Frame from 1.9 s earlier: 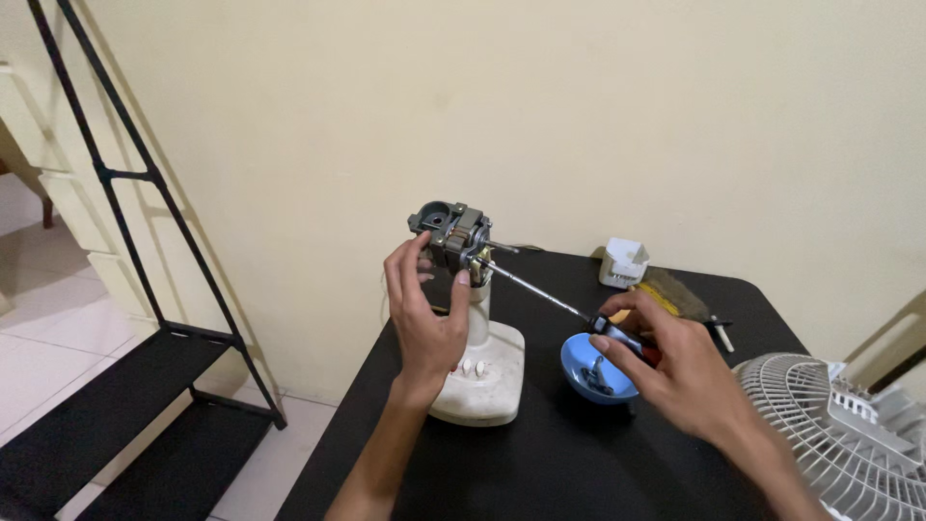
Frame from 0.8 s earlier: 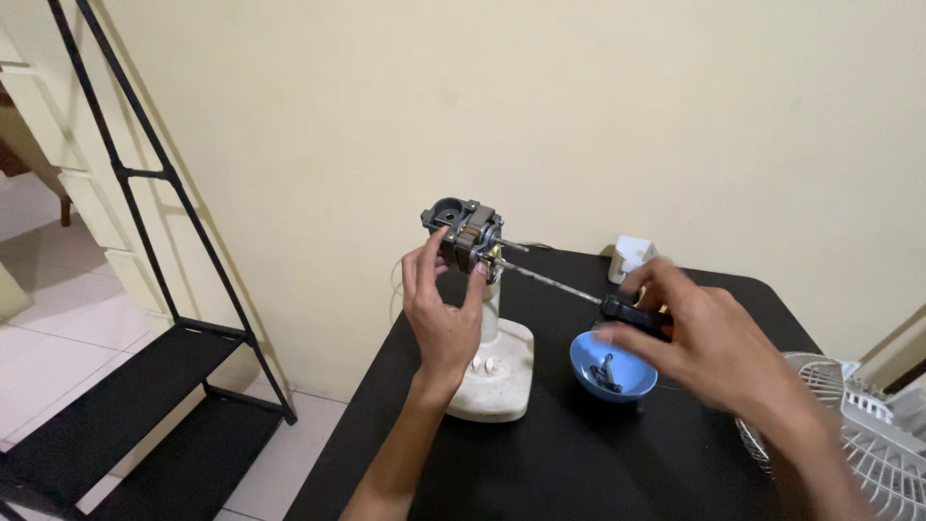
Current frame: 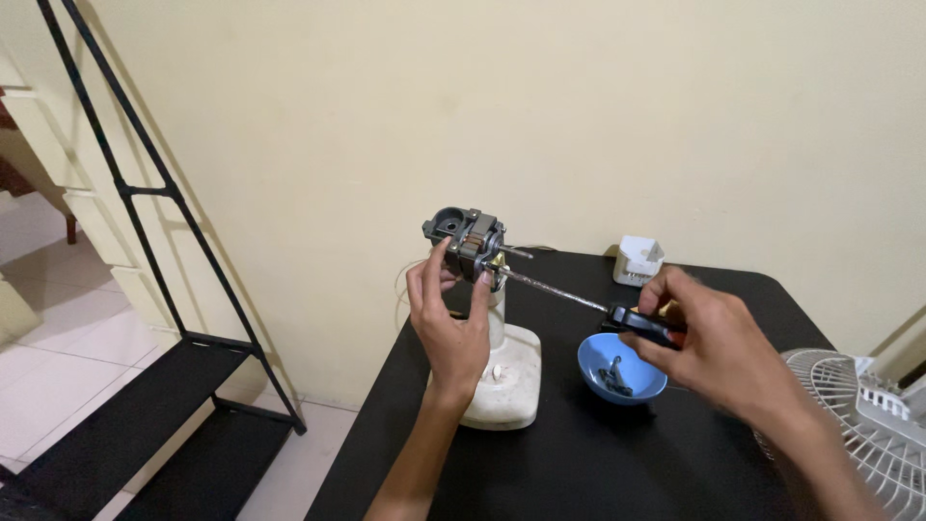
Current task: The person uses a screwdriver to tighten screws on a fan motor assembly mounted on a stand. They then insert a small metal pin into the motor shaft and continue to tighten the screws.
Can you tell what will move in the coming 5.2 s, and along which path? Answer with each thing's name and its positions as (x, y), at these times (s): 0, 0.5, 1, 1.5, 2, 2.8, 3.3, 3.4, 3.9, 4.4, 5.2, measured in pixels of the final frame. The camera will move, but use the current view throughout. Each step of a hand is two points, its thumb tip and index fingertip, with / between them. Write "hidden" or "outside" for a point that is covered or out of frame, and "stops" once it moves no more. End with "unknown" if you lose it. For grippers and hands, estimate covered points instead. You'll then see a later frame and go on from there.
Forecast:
black and red screwdriver: (608, 310) (605, 306) (612, 306) (614, 304) (616, 301) (613, 304) (614, 296) (615, 297) (620, 298) stops
right hand: (621, 343)/(638, 315) (628, 316)/(645, 317) (647, 343)/(672, 316) (623, 334)/(661, 282) (679, 315)/(686, 322) (659, 310)/(673, 303) (667, 298)/(688, 339) (668, 290)/(678, 322) (672, 340)/(692, 315) (658, 324)/(685, 279) (673, 336)/(701, 305)

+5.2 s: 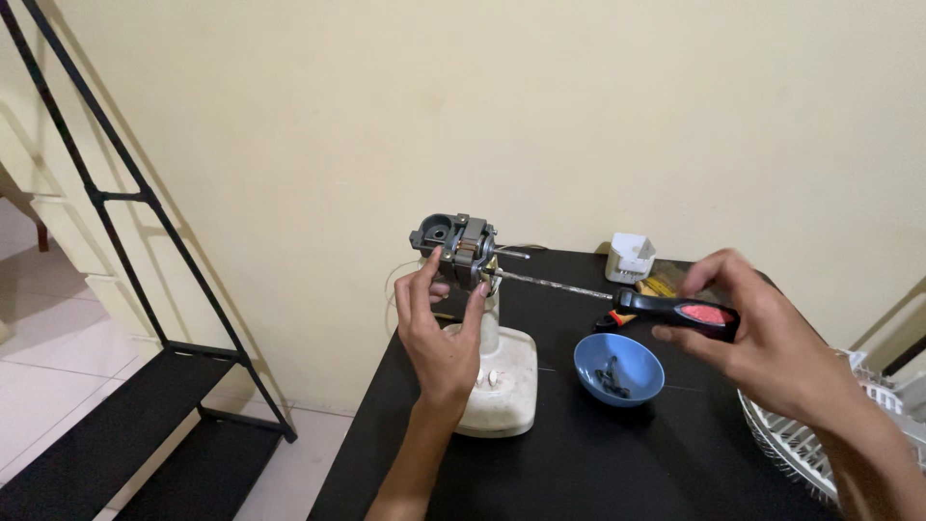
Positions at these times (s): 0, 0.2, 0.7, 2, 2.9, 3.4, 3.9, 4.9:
right hand: (668, 337)/(695, 305) (662, 312)/(674, 317) (658, 331)/(675, 294) (646, 330)/(678, 295) (649, 328)/(671, 301) (643, 332)/(666, 297) (644, 331)/(664, 295) (632, 336)/(652, 297)

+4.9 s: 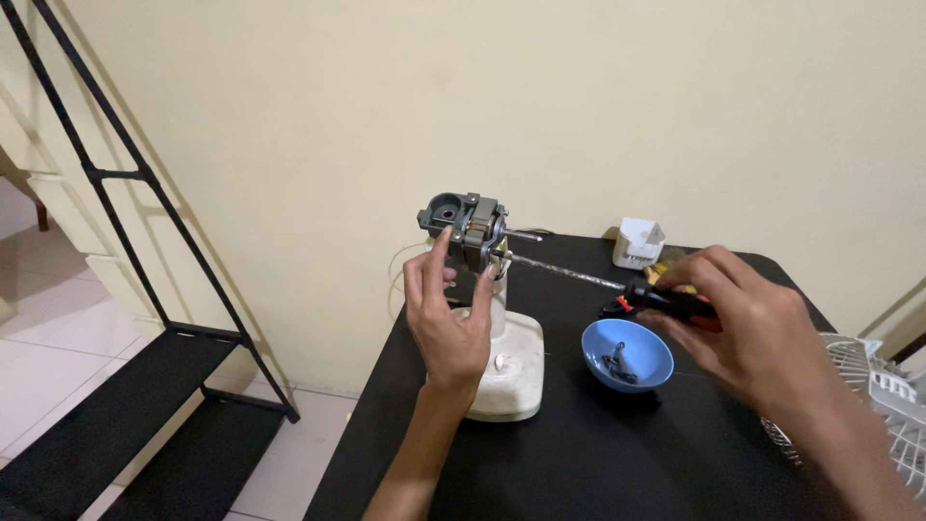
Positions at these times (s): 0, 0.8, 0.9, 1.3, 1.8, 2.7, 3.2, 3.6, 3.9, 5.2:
black and red screwdriver: (625, 289) (615, 302) (616, 302) (613, 303) (614, 298) (614, 304) (654, 268) (631, 257) (631, 257) (619, 269)
left hand: (490, 273)/(448, 231) (485, 268)/(446, 229) (485, 268)/(446, 229) (484, 266)/(446, 227) (486, 268)/(448, 230) (485, 270)/(447, 230) (504, 266)/(436, 217) (539, 265)/(467, 187) (526, 255)/(466, 197) (502, 246)/(466, 202)
right hand: (646, 325)/(668, 285) (641, 348)/(649, 304) (636, 346)/(650, 305) (630, 335)/(652, 304) (623, 335)/(642, 301) (614, 333)/(641, 300) (660, 296)/(685, 276) (636, 288)/(659, 269) (639, 286)/(659, 260) (624, 294)/(647, 263)

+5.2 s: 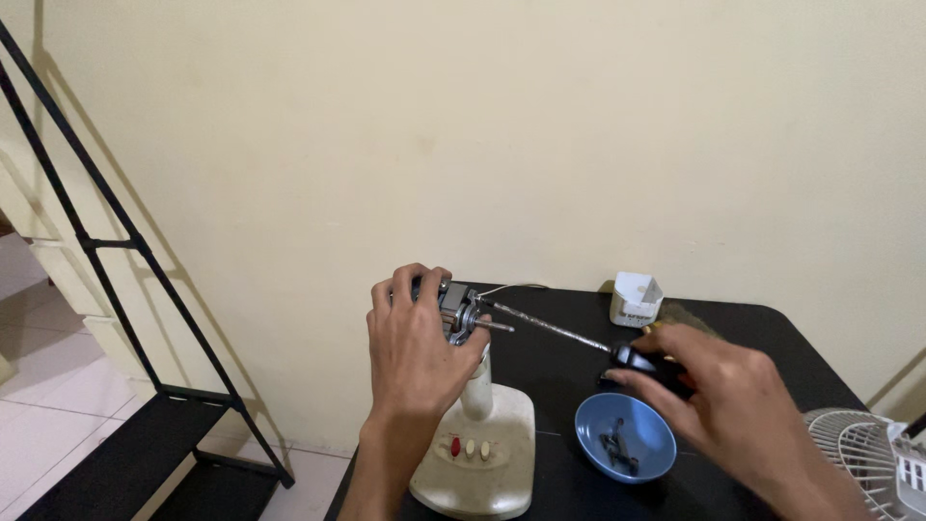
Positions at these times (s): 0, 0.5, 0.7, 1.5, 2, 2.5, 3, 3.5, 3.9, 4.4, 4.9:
black and red screwdriver: (611, 350) (614, 336) (617, 336) (613, 340) (614, 333) (616, 328) (615, 325) (618, 325) (616, 322) stops
right hand: (616, 382)/(641, 344) (644, 378)/(669, 340) (638, 355)/(658, 340) (641, 372)/(663, 351) (673, 353)/(681, 343) (674, 338)/(683, 342) (675, 348)/(694, 331) (664, 355)/(690, 315) (679, 336)/(691, 329) (684, 352)/(698, 341) (667, 347)/(676, 312)

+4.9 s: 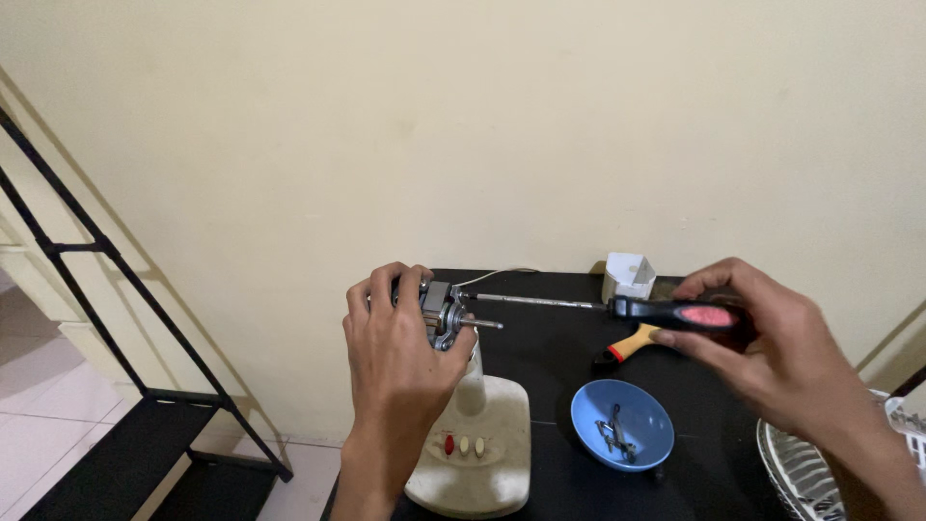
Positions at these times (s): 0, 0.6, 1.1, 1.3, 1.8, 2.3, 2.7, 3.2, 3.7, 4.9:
right hand: (664, 337)/(673, 298) (667, 341)/(679, 303) (661, 343)/(683, 300) (677, 324)/(688, 310) (672, 336)/(697, 306) (664, 336)/(682, 294) (655, 340)/(674, 300) (650, 352)/(671, 309) (637, 358)/(658, 310) (674, 355)/(691, 334)

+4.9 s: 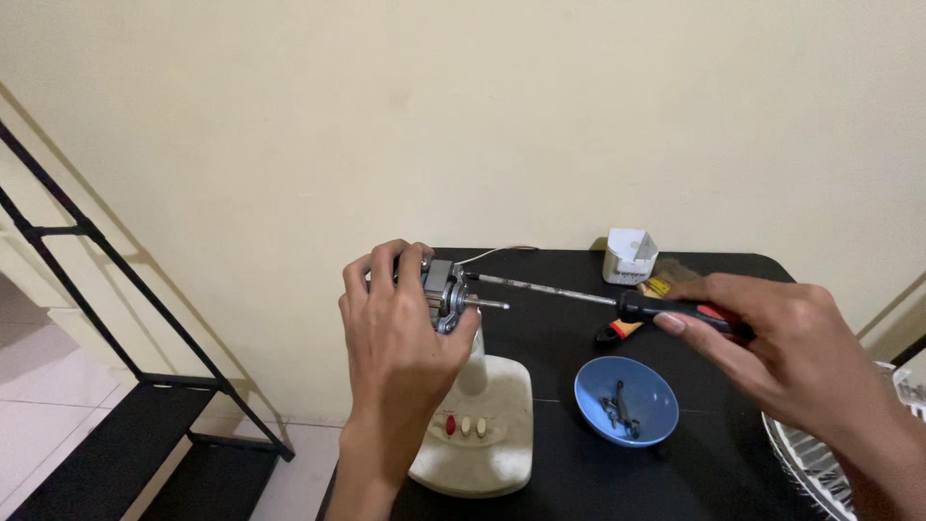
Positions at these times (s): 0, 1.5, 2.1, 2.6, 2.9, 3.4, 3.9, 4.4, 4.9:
left hand: (469, 314)/(423, 263) (467, 310)/(426, 260) (466, 313)/(426, 259) (466, 312)/(426, 262) (465, 315)/(428, 260) (467, 316)/(427, 259) (466, 311)/(431, 259) (465, 313)/(422, 237) (465, 317)/(442, 238)
right hand: (681, 334)/(698, 312) (667, 335)/(684, 284) (660, 336)/(676, 285) (650, 345)/(659, 295) (669, 335)/(675, 298) (649, 354)/(673, 306) (653, 335)/(673, 307) (659, 341)/(668, 310) (646, 346)/(661, 311)

